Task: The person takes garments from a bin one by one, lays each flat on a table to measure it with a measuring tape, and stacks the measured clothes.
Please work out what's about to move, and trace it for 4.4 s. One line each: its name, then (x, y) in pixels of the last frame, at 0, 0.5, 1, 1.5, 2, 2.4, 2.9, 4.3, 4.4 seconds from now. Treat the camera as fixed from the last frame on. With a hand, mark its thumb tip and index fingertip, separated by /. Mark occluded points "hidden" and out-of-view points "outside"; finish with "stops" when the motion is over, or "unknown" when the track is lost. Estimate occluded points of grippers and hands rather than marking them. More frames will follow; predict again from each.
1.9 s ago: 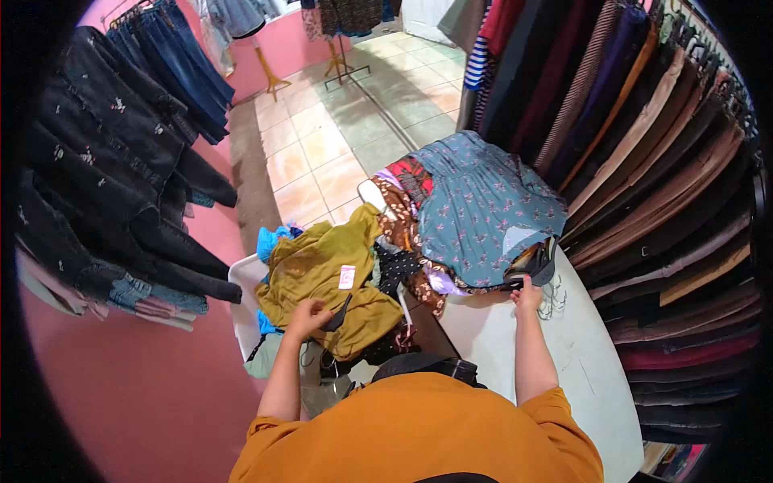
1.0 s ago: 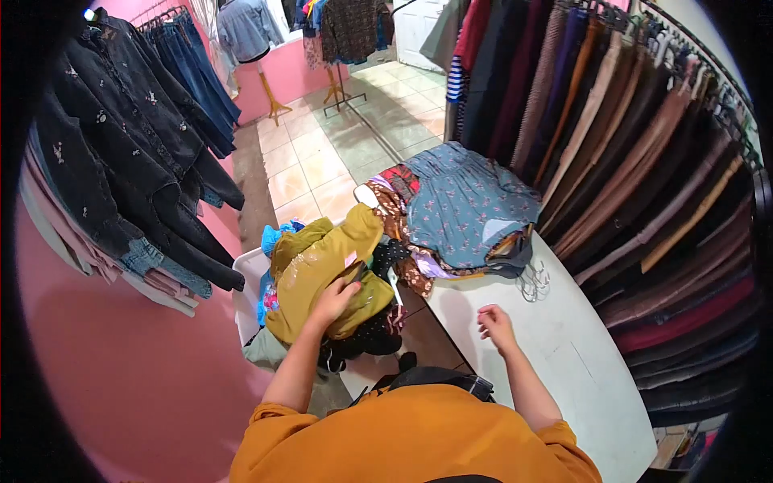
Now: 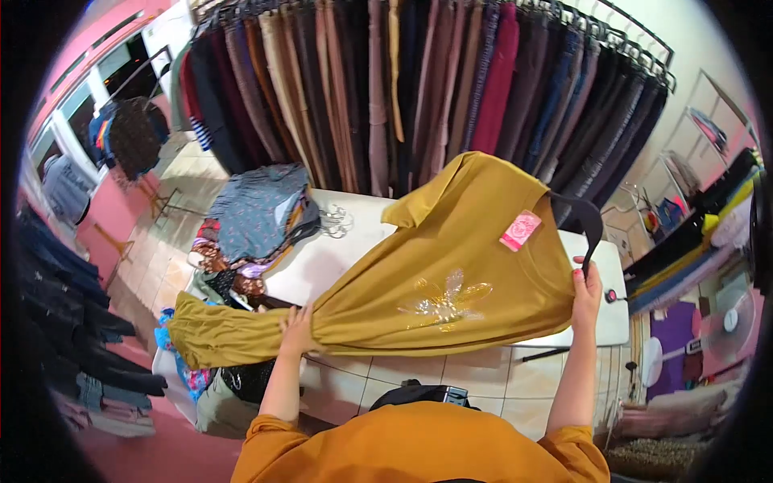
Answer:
olive-yellow dress with sequin flower on hanger: (435, 280) (501, 303) (511, 357) (515, 291) (487, 299) (491, 282) (495, 282) stops
left hand: (326, 349)/(309, 304) (416, 354)/(417, 340) (461, 297)/(448, 252) (468, 227)/(460, 231) (451, 237)/(443, 240) (453, 210)/(445, 206) (417, 240)/(410, 232) (442, 287)/(441, 273) (444, 287)/(442, 272)
right hand: (577, 271)/(575, 262) (626, 299)/(632, 285) (595, 326)/(600, 311) (580, 235)/(587, 226) (543, 249)/(544, 247) (538, 224)/(541, 221) (573, 257)/(575, 256) (603, 301)/(608, 290) (601, 302)/(608, 293)

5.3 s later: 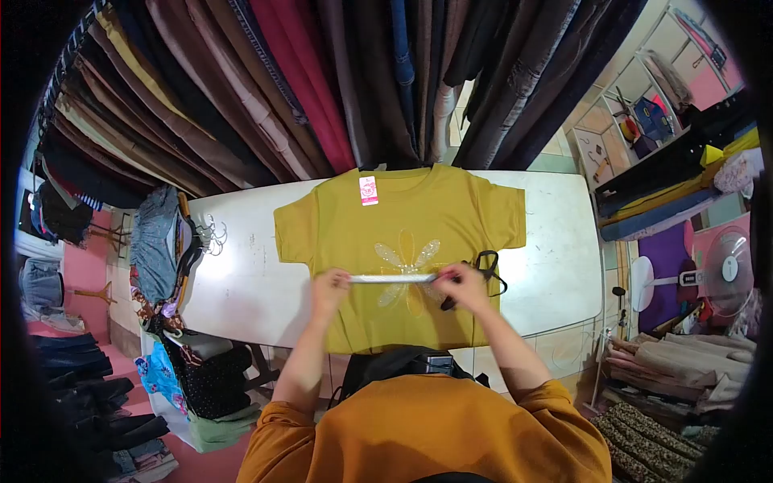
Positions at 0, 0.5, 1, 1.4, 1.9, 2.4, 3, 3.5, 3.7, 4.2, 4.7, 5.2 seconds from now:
olive-yellow dress with sequin flower on hanger: (405, 260) (405, 260) (405, 260) (405, 260) (392, 270) (341, 313) (403, 217) (423, 263) (417, 262) (388, 259) (365, 247) (356, 260)
round black and pink tape measure with lanyard: (444, 278) (517, 255) (505, 257) (421, 276) (438, 210) (391, 221) (577, 263) (590, 277) (545, 266) (555, 266) (419, 316) (421, 354)
left hand: (345, 279)/(347, 276) (308, 267)/(306, 265) (313, 268)/(311, 265) (337, 295)/(321, 286) (315, 337)/(318, 333) (266, 369)/(259, 364) (385, 104)/(371, 71) (291, 303)/(273, 293) (285, 291)/(267, 275) (282, 212)/(271, 194) (243, 251)/(228, 244) (210, 270)/(209, 273)
right hand: (437, 284)/(443, 275) (506, 254)/(515, 253) (494, 258)/(502, 253) (415, 288)/(416, 273) (429, 202)/(425, 197) (380, 226)/(385, 217) (572, 247)/(575, 246) (587, 268)/(597, 267) (537, 261)/(551, 245) (544, 260)/(560, 241) (407, 328)/(410, 313) (421, 359)/(421, 357)

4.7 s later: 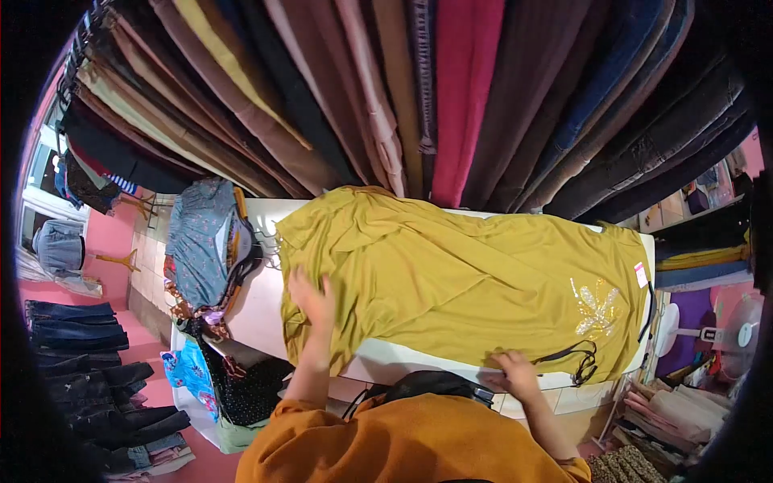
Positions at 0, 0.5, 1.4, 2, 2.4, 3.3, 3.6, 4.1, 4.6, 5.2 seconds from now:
olive-yellow dress with sequin flower on hanger: (459, 287) (438, 294) (451, 283) stops
round black and pink tape measure with lanyard: (507, 366) (493, 395) (425, 339) (461, 306) (552, 307) (539, 306) (562, 307) (575, 303) (460, 287) (437, 285)
left hand: (322, 276)/(304, 267) (270, 284)/(269, 286) (381, 332)/(388, 326) (261, 287)/(261, 288) (259, 284)/(255, 286) (440, 335)/(437, 303) (450, 336)/(446, 304) (447, 334)/(443, 302) (451, 335)/(441, 303) (454, 334)/(438, 303)
right hand: (493, 376)/(498, 361) (492, 400)/(491, 397) (416, 351)/(423, 336) (450, 307)/(454, 303) (543, 301)/(553, 299) (529, 306)/(542, 299) (555, 310)/(566, 303) (653, 315)/(656, 313) (550, 323)/(551, 313) (442, 286)/(437, 272)

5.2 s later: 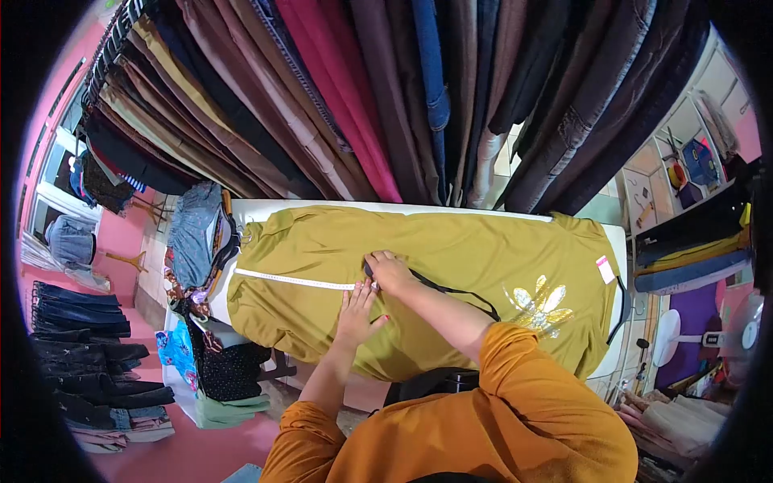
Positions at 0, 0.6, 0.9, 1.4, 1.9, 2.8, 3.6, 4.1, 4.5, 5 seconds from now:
olive-yellow dress with sequin flower on hanger: (423, 284) (423, 284) (423, 284) (423, 284) (423, 284) (465, 295) (421, 299) (423, 326) (373, 391) (236, 474)
round black and pink tape measure with lanyard: (370, 269) (519, 288) (623, 308) (630, 311) (604, 315) (667, 378) (619, 306) stops
left hand: (387, 318)/(373, 286) (387, 319)/(376, 286) (384, 320)/(377, 286) (380, 318)/(374, 284) (413, 332)/(415, 300) (462, 290)/(459, 278) (369, 313)/(362, 313) (368, 369)/(361, 372) (357, 432)/(346, 424) (298, 458)/(262, 449)
right hand: (375, 270)/(370, 257) (523, 295)/(523, 283) (623, 312)/(625, 306) (630, 316)/(628, 309) (603, 324)/(607, 312) (663, 381)/(670, 379) (591, 306)/(601, 305) (557, 316)/(563, 311) (419, 400)/(420, 387) outside

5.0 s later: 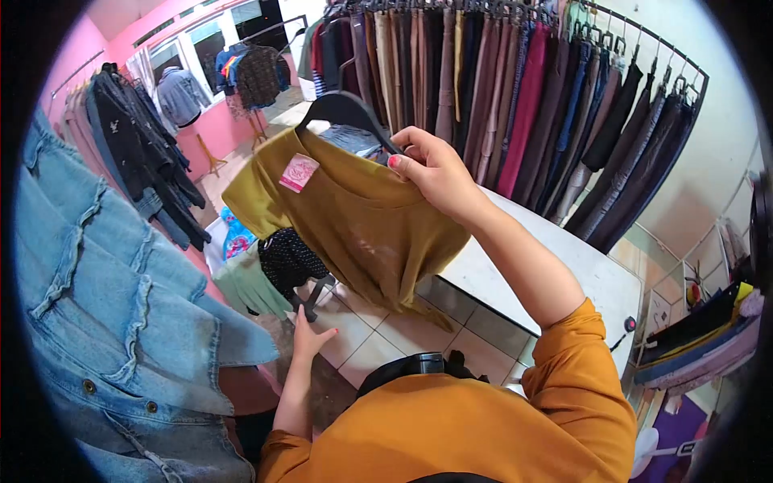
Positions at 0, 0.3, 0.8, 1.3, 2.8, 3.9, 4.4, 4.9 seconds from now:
olive-yellow dress with sequin flower on hanger: (362, 229) (336, 219) (340, 152) (392, 179) (343, 154) stops
bright blue floral dress on hanger: (237, 233) (237, 233) (237, 233) (237, 233) (254, 235) (304, 179) (462, 219) (505, 245)
left hand: (334, 331)/(301, 306) (357, 327)/(306, 289) (296, 264)/(259, 274) (232, 265)/(231, 266) (261, 244)/(256, 243) (353, 147)/(355, 145) (362, 253)/(363, 237) (428, 299)/(428, 307)
right hand: (391, 160)/(394, 151) (349, 107)/(343, 104) (426, 34)/(413, 29) (486, 128)/(483, 126) (383, 190)/(384, 191) (361, 190)/(360, 191) (550, 214)/(553, 207) (589, 230)/(594, 223)

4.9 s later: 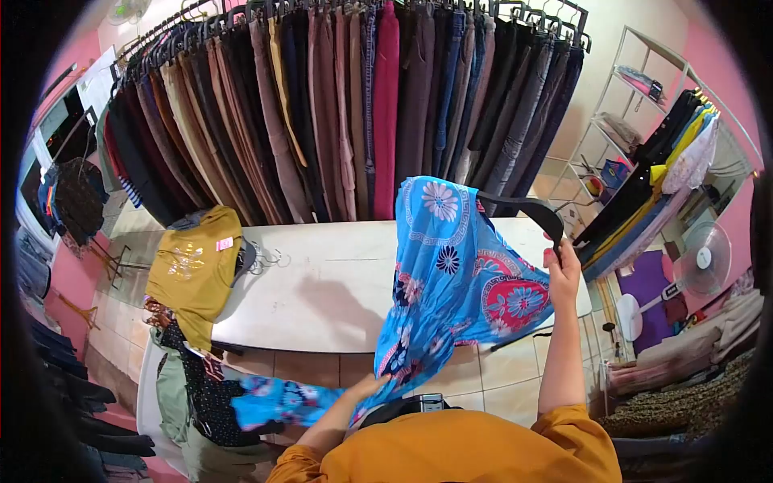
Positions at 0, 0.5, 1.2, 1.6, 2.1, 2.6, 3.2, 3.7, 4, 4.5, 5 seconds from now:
bright blue floral dress on hanger: (441, 290) (473, 305) (451, 304) (446, 278) (454, 268) (448, 280) (460, 262) stops
round black and pink tape measure with lanyard: (572, 262) (572, 262) (572, 262) (572, 262) (572, 262) (571, 264) (472, 284) (473, 293) (474, 288) (506, 279) (486, 277)
left hand: (391, 375)/(392, 377) (419, 299)/(397, 264) (396, 271)/(388, 267) (387, 223)/(380, 221) (400, 277)/(391, 275) (391, 290)/(388, 291) (462, 282)/(463, 281) (461, 286)/(461, 291) (458, 288)/(458, 291) (393, 284)/(389, 287) (441, 286)/(438, 289)
right hand: (547, 250)/(547, 238) (550, 245)/(552, 226) (471, 242)/(469, 239) (461, 210)/(461, 208) (507, 259)/(512, 248) (568, 268)/(576, 259) (476, 285)/(470, 279) (477, 302)/(469, 279) (480, 290)/(474, 278) (515, 277)/(507, 273) (494, 276)/(487, 268)

